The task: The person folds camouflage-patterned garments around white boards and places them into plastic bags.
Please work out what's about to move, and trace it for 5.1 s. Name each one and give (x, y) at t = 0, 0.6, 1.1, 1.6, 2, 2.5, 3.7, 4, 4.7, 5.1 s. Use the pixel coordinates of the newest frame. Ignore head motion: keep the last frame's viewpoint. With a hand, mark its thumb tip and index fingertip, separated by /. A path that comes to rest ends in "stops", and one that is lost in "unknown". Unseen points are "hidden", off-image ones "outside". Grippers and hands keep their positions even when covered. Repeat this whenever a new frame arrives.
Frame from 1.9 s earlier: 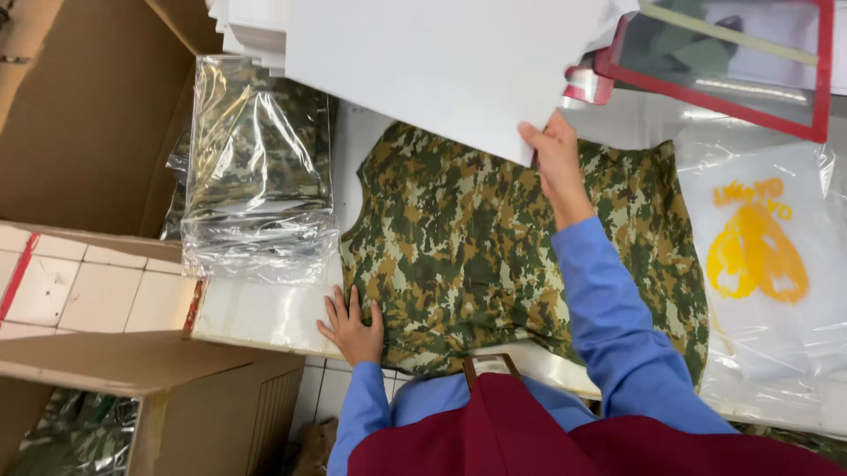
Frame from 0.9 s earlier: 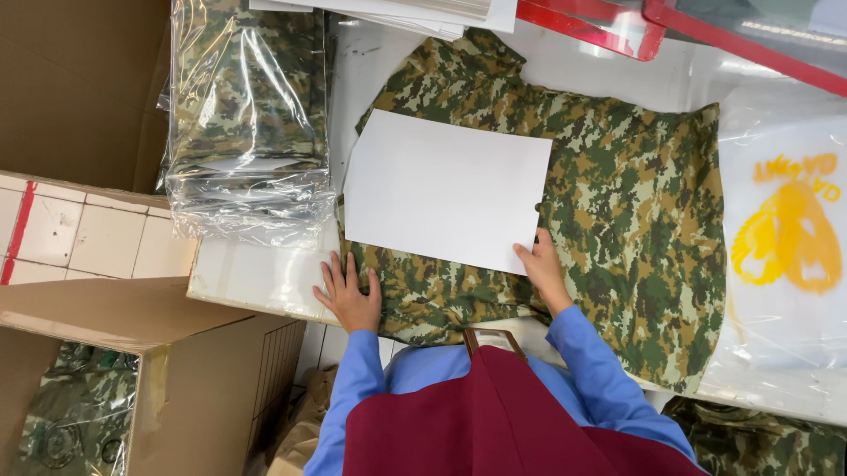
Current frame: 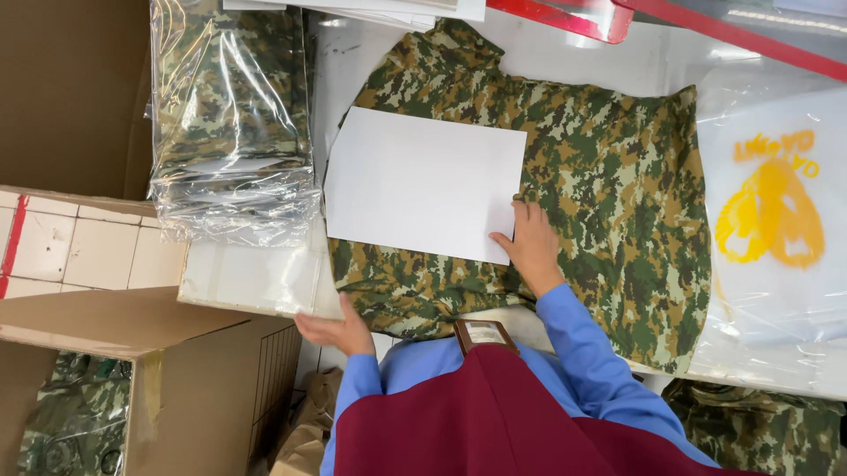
camouflage shirt: (549, 198) (626, 198) (622, 164) (620, 151) (610, 129) (582, 119) (597, 197) (598, 185) (609, 175) (621, 178)
white board: (425, 184) (428, 153) stops
left hand: (344, 300)/(297, 317) (422, 224)/(383, 236) (422, 151)/(411, 152) (417, 145)/(405, 157) (414, 154)/(402, 163) (433, 61)/(427, 62) (441, 209)/(449, 209) (438, 218)/(425, 196) (443, 216)/(432, 218) (436, 203)/(432, 205)
right hand: (495, 238)/(517, 213) (484, 230)/(490, 223) (542, 293)/(549, 256) (712, 213)/(721, 204) (720, 215)/(730, 229) (678, 118)/(685, 89) (776, 221)/(821, 213) (587, 188)/(611, 163) (449, 212)/(445, 186) (444, 206)/(442, 212)

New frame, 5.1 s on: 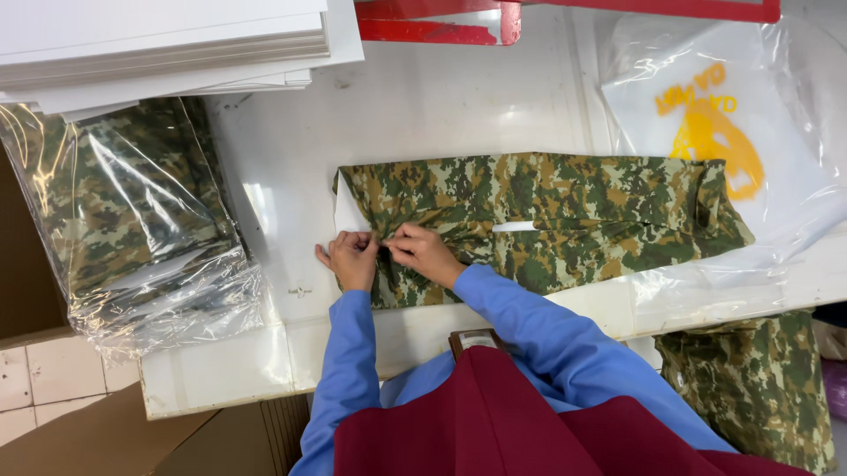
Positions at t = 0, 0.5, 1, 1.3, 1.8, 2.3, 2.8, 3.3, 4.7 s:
camouflage shirt: (536, 218) (539, 219) (511, 209) (517, 209) (528, 207) (535, 214) (543, 214) (464, 215) (447, 177)
white board: (348, 209) (348, 209) (348, 209) (348, 209) (348, 209) (348, 209) (348, 209) (284, 226) (477, 280)
left hand: (377, 240)/(373, 245) (381, 241)/(371, 241) (376, 240)/(372, 246) (374, 239)/(371, 246) (376, 242)/(367, 245) (376, 246)/(366, 250) (377, 240)/(366, 245) (305, 250)/(301, 252) (416, 284)/(402, 267)
right hand: (383, 251)/(383, 256) (385, 271)/(378, 254) outside outside (365, 236)/(366, 238) (352, 239)/(359, 240) (380, 246)/(377, 245) (609, 183)/(693, 157) (532, 195)/(527, 180)

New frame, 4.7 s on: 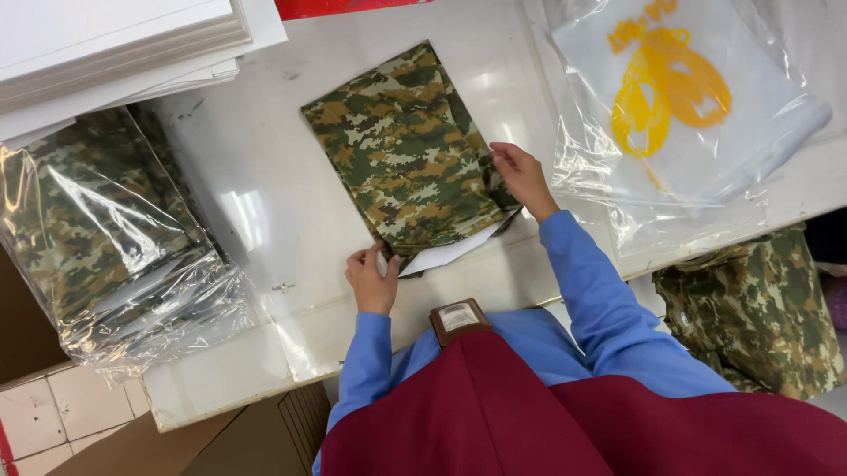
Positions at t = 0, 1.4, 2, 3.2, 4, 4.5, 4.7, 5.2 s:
camouflage shirt: (408, 156) (412, 172) (412, 171) (422, 187) (432, 190) (425, 192) stops
white board: (447, 251) (465, 269) (464, 271) (468, 287) (464, 291) hidden hidden hidden
clear plastic bag with yellow logo: (648, 106) (648, 106) (648, 106) (648, 106) (656, 116) (565, 154) (506, 180) (460, 193)
left hand: (397, 266)/(381, 253) (417, 291)/(406, 300) (405, 279)/(407, 287) (405, 310)/(400, 296) (403, 313)/(394, 310) (446, 273)/(422, 237) (395, 265)/(412, 254) (424, 273)/(402, 291)
right hand: (493, 160)/(487, 146) (502, 216)/(503, 217) (506, 230)/(513, 227) (563, 214)/(532, 263) (549, 214)/(549, 214) (446, 203)/(443, 205) (414, 283)/(399, 275) (422, 272)/(429, 279)

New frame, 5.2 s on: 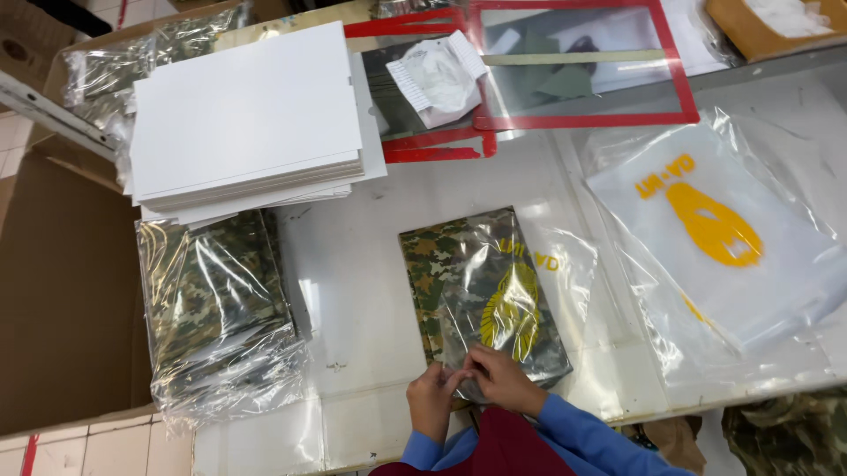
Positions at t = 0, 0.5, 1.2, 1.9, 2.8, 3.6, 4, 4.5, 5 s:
clear plastic bag with yellow logo: (510, 304) (508, 295) (451, 309) (430, 214) (428, 211) (415, 221) (440, 213) (487, 212) (474, 209)
left hand: (470, 379)/(446, 393) (495, 390)/(465, 406) (406, 403)/(402, 378) (400, 298)/(379, 269) (425, 317)/(401, 284) (494, 223)/(492, 217) (480, 273)/(495, 255) (421, 328)/(421, 300) (412, 272)/(411, 262)
right hand: (468, 376)/(474, 384) (505, 345)/(501, 352) (522, 359)/(521, 344) (510, 253)/(509, 227) (513, 224)/(513, 212) (508, 255)/(507, 244) (512, 246)/(514, 242) (559, 289)/(564, 297) (534, 281)/(543, 290)

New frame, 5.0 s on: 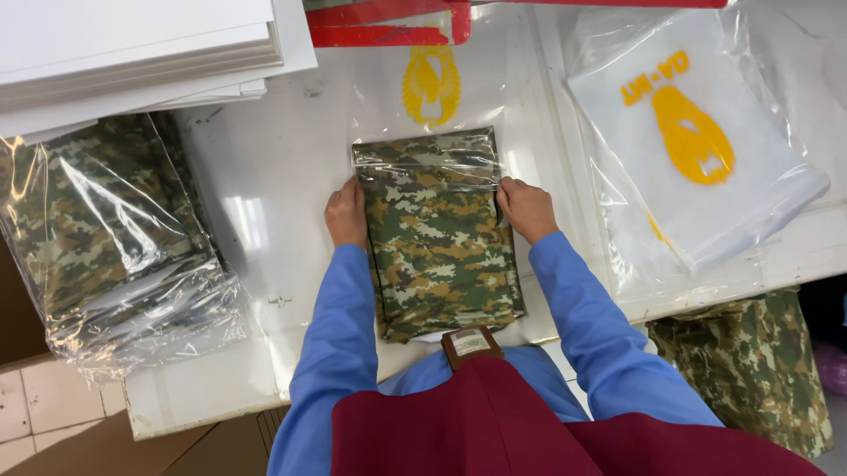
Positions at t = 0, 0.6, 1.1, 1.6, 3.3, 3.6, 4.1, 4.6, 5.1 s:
camouflage shirt: (437, 235) (437, 235) (450, 175) (448, 399) hidden hidden hidden hidden hidden
white board: (434, 336) (437, 320) (440, 306) hidden hidden hidden hidden hidden hidden
clear plastic bag with yellow logo: (430, 106) (444, 237) (454, 188) (444, 363) hidden hidden hidden hidden hidden
camouflage shirt: (748, 370) (748, 370) (748, 370) (748, 370) (748, 370) (748, 370) (771, 381) (766, 373) outside
left hand: (358, 187)/(355, 175) (392, 384)/(396, 372) (366, 277)/(364, 276) (260, 437)/(258, 421) (314, 315)/(293, 285) (482, 363)/(473, 315) (532, 361)/(492, 308) (524, 367)/(487, 312) (514, 366)/(482, 310)
right hand: (497, 193)/(506, 201) (542, 352)/(546, 353) (593, 212)/(568, 224) (532, 224)/(511, 244) (509, 367)/(505, 358) (592, 384)/(590, 376) (771, 317)/(766, 310) (794, 358)/(794, 347) outside

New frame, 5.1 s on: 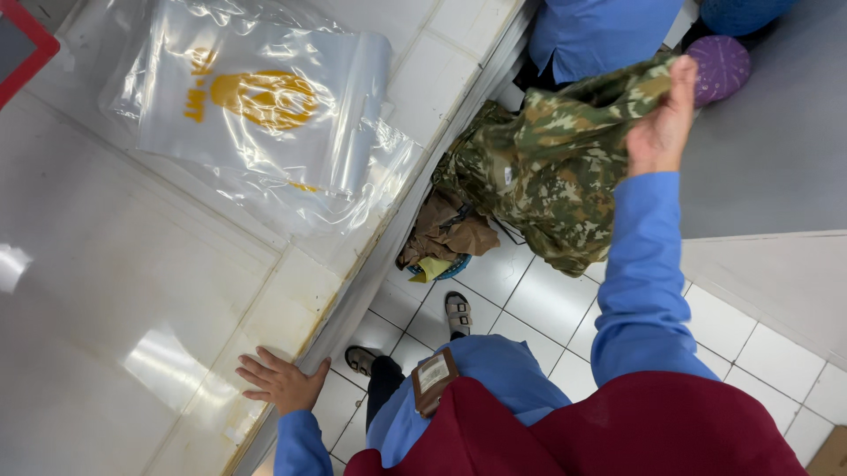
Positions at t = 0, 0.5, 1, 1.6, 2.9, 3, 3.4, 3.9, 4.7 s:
camouflage shirt: (569, 159) (491, 245) outside outside (82, 360) (52, 389) stops
left hand: (333, 366)/(255, 356) (414, 331)/(353, 295) outside outside (194, 458)/outside (156, 458)/outside (127, 462)/outside (121, 462)/outside (114, 466)/outside
right hand: (683, 65)/(677, 73) (412, 375)/(378, 368) outside outside (259, 296)/(251, 262) (226, 300)/(205, 271) outside outside outside

